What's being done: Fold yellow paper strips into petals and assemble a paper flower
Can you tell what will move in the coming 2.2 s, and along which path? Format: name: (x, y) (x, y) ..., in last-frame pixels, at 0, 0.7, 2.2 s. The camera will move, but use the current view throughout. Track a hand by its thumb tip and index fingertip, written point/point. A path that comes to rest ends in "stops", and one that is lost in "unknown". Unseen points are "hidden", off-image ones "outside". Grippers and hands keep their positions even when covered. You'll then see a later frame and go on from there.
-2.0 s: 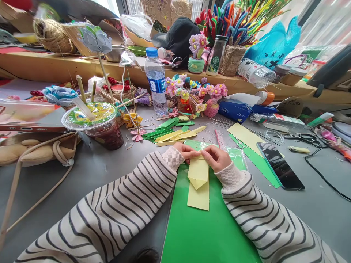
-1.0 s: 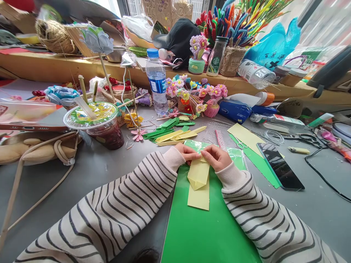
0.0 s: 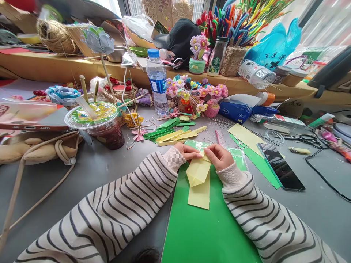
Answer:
left hand: (203, 157)/(202, 154) (203, 157)/(201, 156) (204, 160)/(197, 162)

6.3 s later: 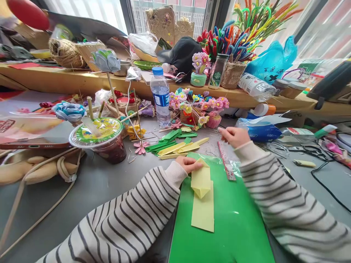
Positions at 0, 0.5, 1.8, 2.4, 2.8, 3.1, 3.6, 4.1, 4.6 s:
folded yellow paper petal: (201, 179) (200, 174) (201, 185) (200, 182) (201, 159) (201, 161) (198, 164) stops
left hand: (205, 165)/(203, 167) (203, 160)/(197, 163) (207, 168)/(201, 173) (206, 166)/(201, 170) (201, 159)/(200, 159) (202, 160)/(199, 160) (200, 153)/(203, 161) (199, 155)/(201, 160) (202, 159)/(203, 162)
right hand: (218, 130)/(221, 140) (205, 161)/(206, 169) (204, 166)/(209, 173) (205, 164)/(210, 172) (214, 155)/(214, 162) (210, 158)/(208, 158) (207, 163)/(201, 156) (206, 163)/(199, 158) (207, 160)/(202, 161)

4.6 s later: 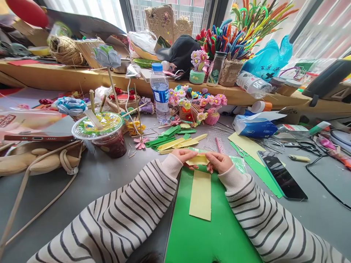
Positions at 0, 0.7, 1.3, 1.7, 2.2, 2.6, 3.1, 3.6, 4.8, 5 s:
left hand: (200, 153)/(202, 156) (200, 152)/(200, 156) (198, 155)/(199, 152) (198, 152)/(197, 153) (198, 156)/(197, 153) (198, 156)/(197, 152) (200, 156)/(198, 153) (198, 155)/(197, 152) stops

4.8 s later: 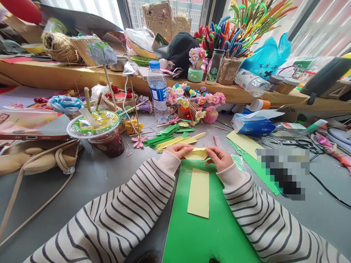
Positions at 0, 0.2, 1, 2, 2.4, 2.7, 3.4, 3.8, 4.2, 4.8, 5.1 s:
right hand: (207, 150)/(203, 150) (206, 152)/(201, 150) (205, 152)/(201, 150) (203, 155)/(200, 152) (204, 156)/(199, 152) (205, 157)/(199, 153) (201, 156)/(198, 153) (202, 155)/(198, 154) (203, 154)/(199, 154) (204, 152)/(199, 155) (205, 152)/(200, 157)

